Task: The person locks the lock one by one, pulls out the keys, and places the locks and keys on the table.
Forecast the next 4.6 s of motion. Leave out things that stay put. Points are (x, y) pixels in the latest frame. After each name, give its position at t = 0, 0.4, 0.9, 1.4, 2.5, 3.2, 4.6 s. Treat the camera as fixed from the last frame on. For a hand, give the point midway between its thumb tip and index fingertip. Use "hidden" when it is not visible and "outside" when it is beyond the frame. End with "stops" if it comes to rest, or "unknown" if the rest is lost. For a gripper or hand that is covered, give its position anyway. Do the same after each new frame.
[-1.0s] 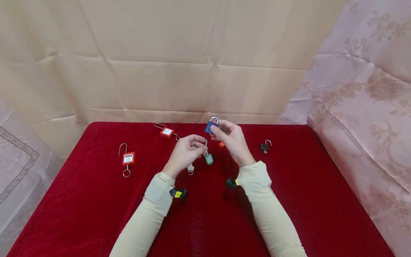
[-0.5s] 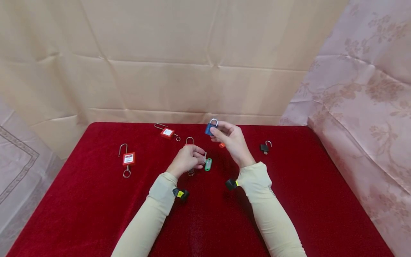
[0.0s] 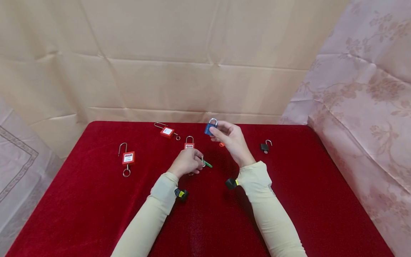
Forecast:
blue padlock: (210, 128) (210, 130) (209, 130) (208, 132) (205, 148) (205, 149) hidden
key with green tag: (206, 163) (208, 166) (209, 171) stops
key with orange tag: (222, 144) (222, 144) (222, 144) (222, 144) (222, 144) (222, 144) (233, 144)
left hand: (205, 162) (207, 165) (207, 163) (206, 151) (207, 153) (207, 153) (219, 141)
right hand: (211, 127) (210, 128) (210, 129) (209, 131) (208, 146) (208, 146) (232, 131)

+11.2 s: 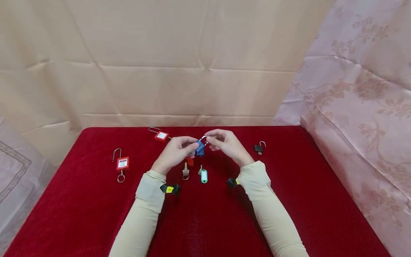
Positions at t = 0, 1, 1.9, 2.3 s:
blue padlock: (200, 146) (201, 144) (201, 143) (206, 140)
key with orange tag: (191, 160) (195, 159) (196, 156) (200, 155)
left hand: (200, 144) (202, 143) (201, 140) (205, 139)

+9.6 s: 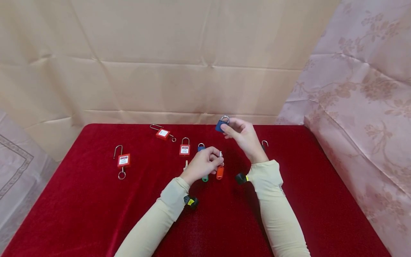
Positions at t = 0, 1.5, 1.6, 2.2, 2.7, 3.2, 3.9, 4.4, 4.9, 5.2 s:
blue padlock: (222, 126) (219, 128) (219, 128) (217, 134) (215, 140) (215, 141) (215, 149) stops
left hand: (222, 159) (215, 158) (214, 156) (210, 138) (212, 141) (215, 145) (216, 150) unknown
right hand: (222, 125) (219, 127) (220, 128) (217, 134) (215, 139) (217, 140) (218, 144) (219, 145) (219, 145) (224, 141)

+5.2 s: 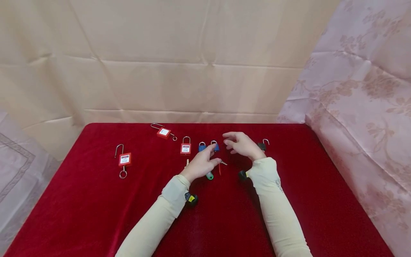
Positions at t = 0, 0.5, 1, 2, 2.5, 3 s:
black padlock with key: (262, 146) (262, 146) (261, 146) (252, 154) (252, 153) (238, 141)
left hand: (218, 151) (231, 153) (243, 156) (239, 160) (238, 161) (225, 150)
right hand: (225, 140) (260, 134) (266, 138) (251, 150) (252, 146) (239, 133)

